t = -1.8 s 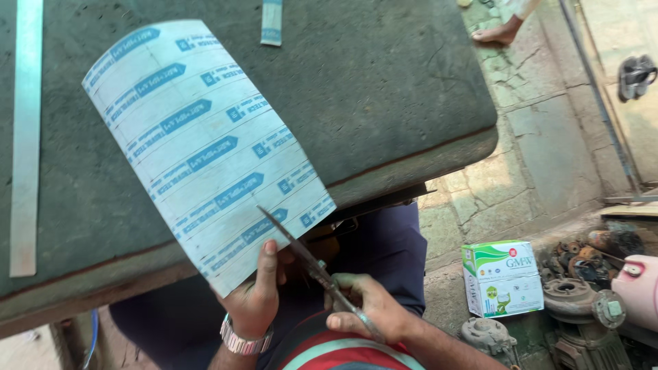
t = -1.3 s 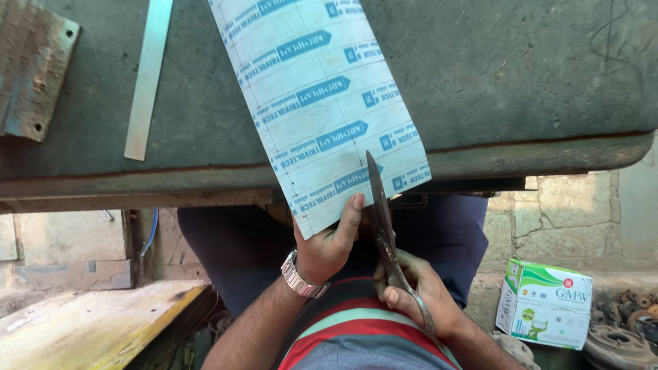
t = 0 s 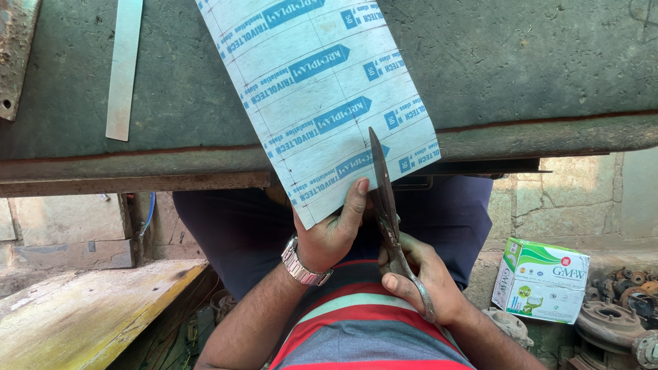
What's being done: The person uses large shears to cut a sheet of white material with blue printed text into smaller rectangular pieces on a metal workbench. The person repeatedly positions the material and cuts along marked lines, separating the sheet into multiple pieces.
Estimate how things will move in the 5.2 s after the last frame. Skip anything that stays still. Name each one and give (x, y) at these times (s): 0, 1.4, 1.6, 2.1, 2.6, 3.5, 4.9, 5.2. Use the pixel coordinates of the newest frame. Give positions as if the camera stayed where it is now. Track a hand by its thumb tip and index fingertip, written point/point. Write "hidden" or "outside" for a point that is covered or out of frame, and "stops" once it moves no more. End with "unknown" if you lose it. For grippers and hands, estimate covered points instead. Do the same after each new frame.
white sheet with blue print: (314, 82) (312, 74) (323, 73) (327, 71) (326, 72) (324, 75) (320, 66) (320, 71)
large metal shears: (390, 221) (389, 216) (389, 216) (391, 214) (392, 215) (391, 214) (388, 210) (388, 208)
left hand: (364, 188)/(363, 180) (341, 188)/(288, 136) (344, 182)/(313, 116) (343, 182)/(304, 121) (342, 182)/(304, 120) (344, 185)/(299, 118) (340, 183)/(299, 106) (341, 182)/(300, 105)
right hand: (384, 280)/(384, 266) (381, 267)/(388, 272) (384, 267)/(388, 272) (383, 267)/(390, 275) (381, 265)/(392, 273) (377, 262)/(390, 274) (375, 256)/(387, 269) (376, 253)/(388, 267)

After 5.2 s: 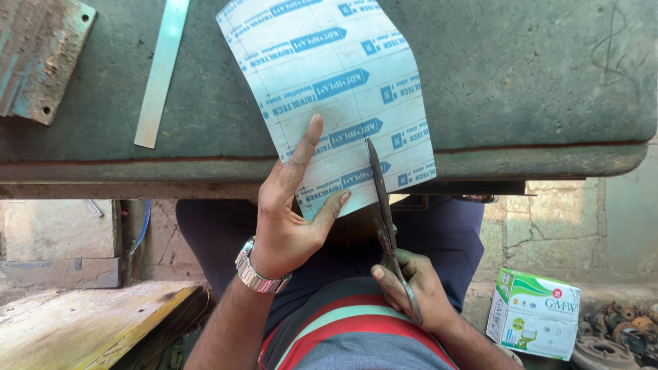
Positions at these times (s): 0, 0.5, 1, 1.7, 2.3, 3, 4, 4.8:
white sheet with blue print: (334, 95) (332, 86) (327, 79) (355, 101) (340, 112) stops
large metal shears: (387, 226) (388, 220) (397, 220) (391, 242) (386, 244) (384, 244) (385, 241) (383, 238)
left hand: (347, 196)/(316, 123) (348, 191)/(317, 114) (333, 145)/(291, 68) (345, 193)/(331, 116) (340, 197)/(315, 135) (340, 197)/(315, 132) (338, 199)/(311, 134) (338, 199)/(308, 134)
right hand: (375, 270)/(386, 285) (373, 263)/(382, 274) (383, 260)/(394, 276) (379, 283)/(383, 288) (371, 285)/(388, 296) (370, 287)/(383, 296) (368, 286)/(380, 291) (366, 282)/(381, 290)

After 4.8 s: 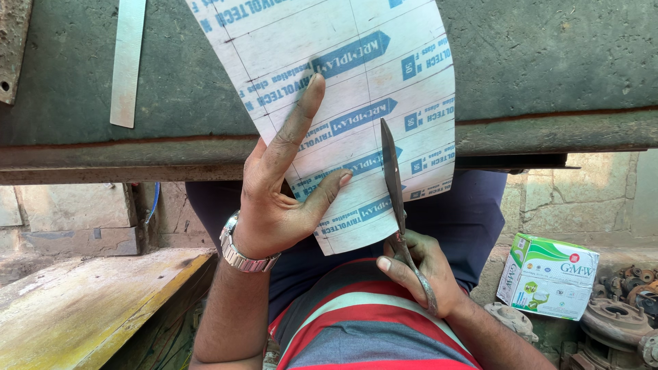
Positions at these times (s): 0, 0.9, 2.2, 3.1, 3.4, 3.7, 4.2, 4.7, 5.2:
white sheet with blue print: (347, 72) (351, 74) (350, 75) (350, 74) (351, 74) (352, 75) (359, 94) (353, 115) (348, 116)
right hand: (379, 261)/(395, 268) (381, 257)/(393, 267) (382, 257)/(387, 263) (380, 254)/(382, 256) (380, 253)/(382, 257) (380, 254)/(383, 260) (379, 256)/(377, 252) (382, 255)/(379, 239) (378, 256)/(372, 239)

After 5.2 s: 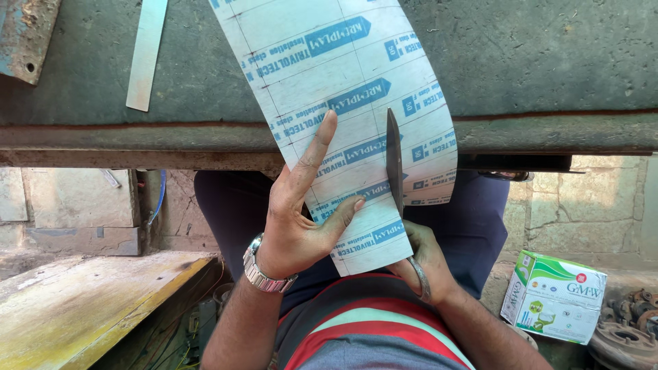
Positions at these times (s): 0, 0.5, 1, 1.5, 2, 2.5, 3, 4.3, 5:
white sheet with blue print: (350, 103) (349, 107) (356, 119) (359, 109) (348, 107) stops
left hand: (362, 203)/(329, 122) (359, 205)/(329, 125) (360, 206)/(327, 137) (361, 179)/(333, 114) (363, 184)/(330, 109) stops

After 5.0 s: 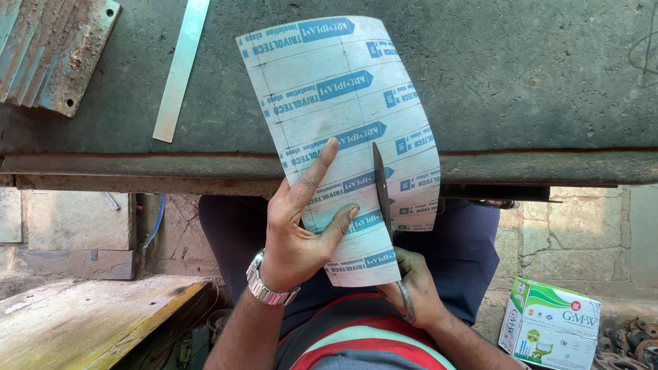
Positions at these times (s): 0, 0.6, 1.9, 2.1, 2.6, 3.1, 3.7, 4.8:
white sheet with blue print: (350, 142) (349, 143) (339, 145) (334, 143) (337, 149) (347, 158) stops
large metal shears: (389, 225) (387, 226) (368, 228) (364, 220) (364, 223) (373, 205) (388, 204) (386, 204)
left hand: (356, 213)/(332, 148) (356, 214)/(331, 150) (330, 165)/(321, 114) (328, 157)/(315, 108) (324, 165)/(316, 118) (334, 170)/(324, 119) (341, 169)/(318, 108) (341, 169)/(323, 110)
right hand: (370, 273)/(370, 272) (369, 273)/(367, 272) (359, 270)/(360, 266) (363, 269)/(361, 263) (361, 267)/(348, 247) (366, 276)/(357, 246) (378, 275)/(374, 238) (372, 273)/(366, 247)

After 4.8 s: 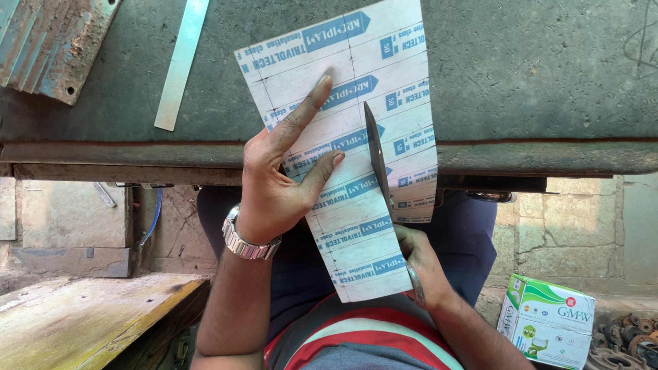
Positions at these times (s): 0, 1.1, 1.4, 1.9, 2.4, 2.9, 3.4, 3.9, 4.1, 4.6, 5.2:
white sheet with blue print: (350, 142) (350, 142) (351, 152) (349, 150) (350, 149) (348, 150) stops
left hand: (342, 157)/(324, 95) (340, 159)/(318, 95) (345, 166)/(324, 101) (343, 165)/(321, 97) (343, 163)/(321, 98) (342, 165)/(321, 100) (341, 168)/(320, 104) (338, 169)/(318, 108) stops

